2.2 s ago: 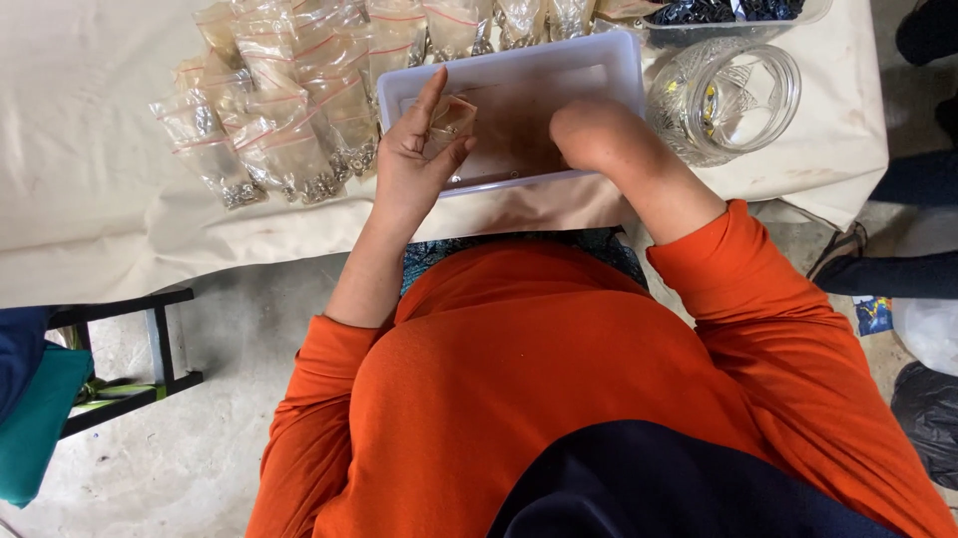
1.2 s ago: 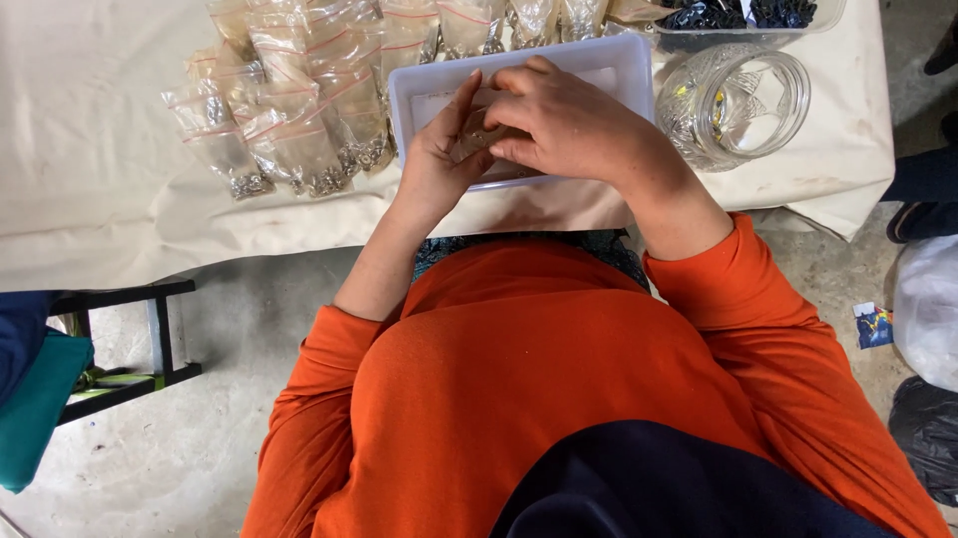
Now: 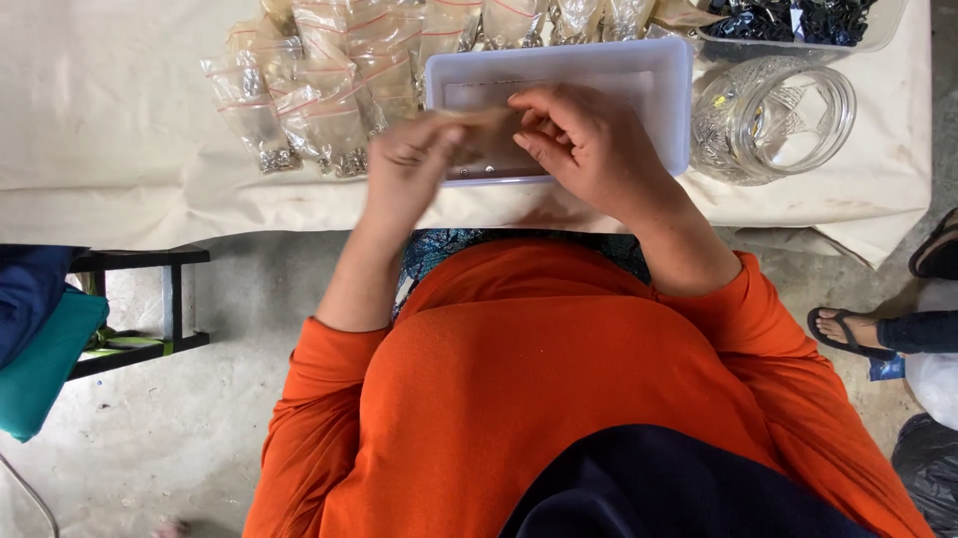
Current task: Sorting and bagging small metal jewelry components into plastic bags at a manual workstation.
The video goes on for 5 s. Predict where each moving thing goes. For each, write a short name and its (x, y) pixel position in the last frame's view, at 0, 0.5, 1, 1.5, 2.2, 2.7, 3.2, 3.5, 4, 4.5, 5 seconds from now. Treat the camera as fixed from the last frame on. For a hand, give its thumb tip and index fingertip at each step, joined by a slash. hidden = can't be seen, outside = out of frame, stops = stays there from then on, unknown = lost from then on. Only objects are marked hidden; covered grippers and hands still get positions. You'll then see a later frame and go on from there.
small yellowish zip bag: (476, 133) (402, 116) (401, 130) stops
small clear zip bag: hidden hidden hidden hidden (484, 104) (509, 140) (521, 138) (528, 138) (531, 118) (543, 97) (541, 94)
bunch of small metal ring beads: hidden hidden hidden hidden (480, 126) (502, 164) (500, 154) (498, 148) (496, 138) (527, 99) (539, 106)
left hand: (458, 133)/(472, 121) (400, 119)/(396, 88) (349, 73)/(323, 34) (304, 31)/(310, 34) (478, 94)/(454, 96) (517, 143)/(493, 139) (533, 152)/(506, 146) (519, 171)/(537, 96) (516, 139)/(524, 91) (535, 142)/(551, 37) (563, 116)/(563, 69)
right hand: (521, 137)/(517, 110) (562, 136)/(556, 118) (571, 140)/(565, 134) (568, 153)/(559, 149) (523, 125)/(517, 88) (531, 143)/(532, 117) (533, 158)/(535, 143) (543, 132)/(532, 123) (570, 111)/(572, 104) (576, 69)/(565, 83) (568, 67)/(553, 75)

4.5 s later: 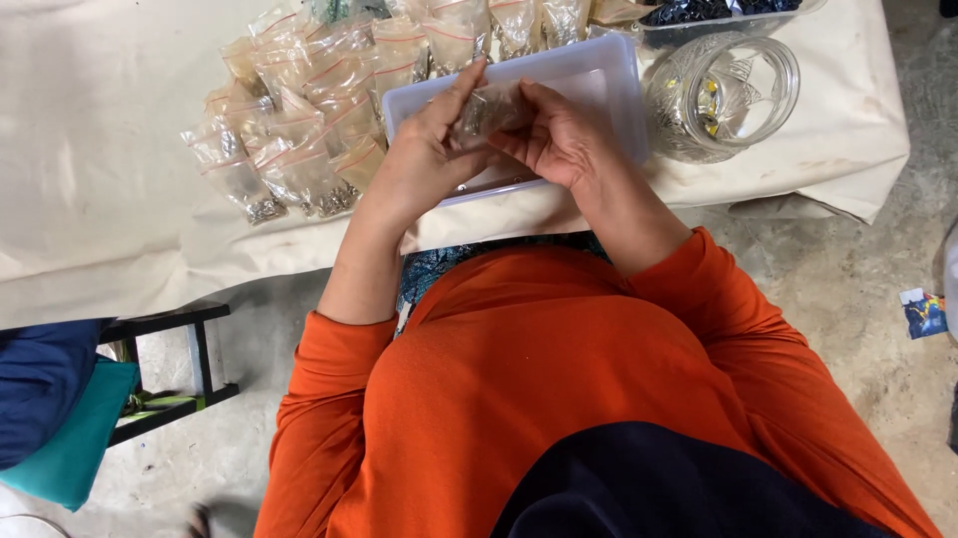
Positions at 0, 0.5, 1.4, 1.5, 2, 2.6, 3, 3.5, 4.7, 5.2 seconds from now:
small clear zip bag: (491, 114) (490, 111) (453, 77) (454, 83) (492, 108) (413, 116) (426, 118) (466, 120) (443, 112) (461, 121)
bunch of small metal ring beads: (476, 118) (491, 122) (514, 128) (516, 128) (519, 118) (526, 104) (531, 94) (537, 81) (516, 113) (517, 128)
left hand: (488, 157)/(480, 59) (510, 128)/(500, 86) (450, 74)/(441, 50) (450, 79)/(435, 48) (507, 137)/(482, 58) (423, 103)/(406, 64) (451, 133)/(421, 78) (488, 132)/(470, 83) (463, 110)/(444, 74) (482, 137)/(470, 92)
right hand: (521, 82)/(513, 96) (513, 81)/(503, 90) (497, 87)/(498, 103) (495, 91)/(497, 100) (502, 91)/(505, 101) (484, 98)/(473, 106) (493, 108)/(499, 115) (487, 66)/(486, 67) (488, 84)/(487, 93) (509, 127)/(500, 136)

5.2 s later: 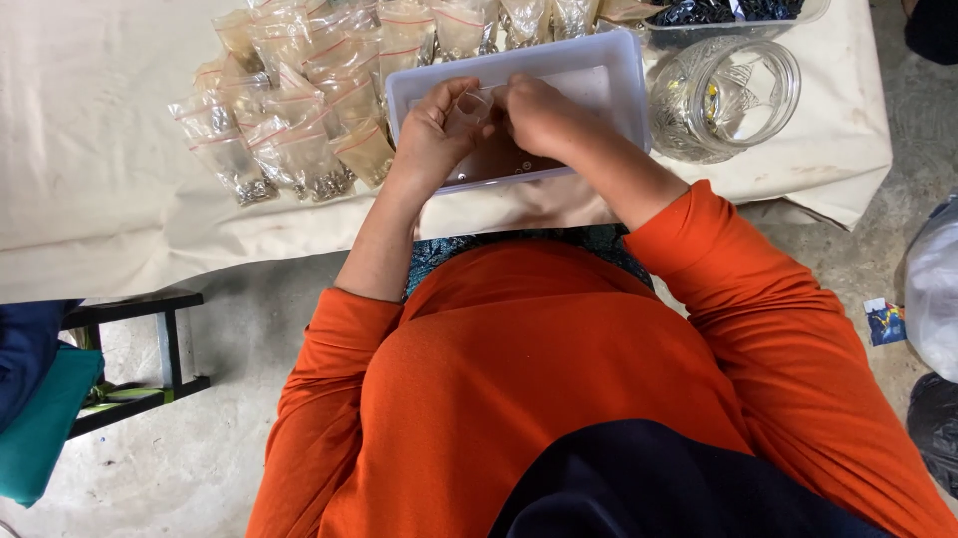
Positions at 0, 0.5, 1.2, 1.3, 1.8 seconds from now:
left hand: (488, 130)/(479, 84) (483, 113)/(480, 86) (494, 138)/(488, 91) (496, 137)/(491, 90) (497, 133)/(500, 103)
right hand: (514, 122)/(504, 131) (513, 118)/(504, 110) (524, 92)/(511, 88) (516, 85)/(501, 81) (491, 85)/(473, 87)

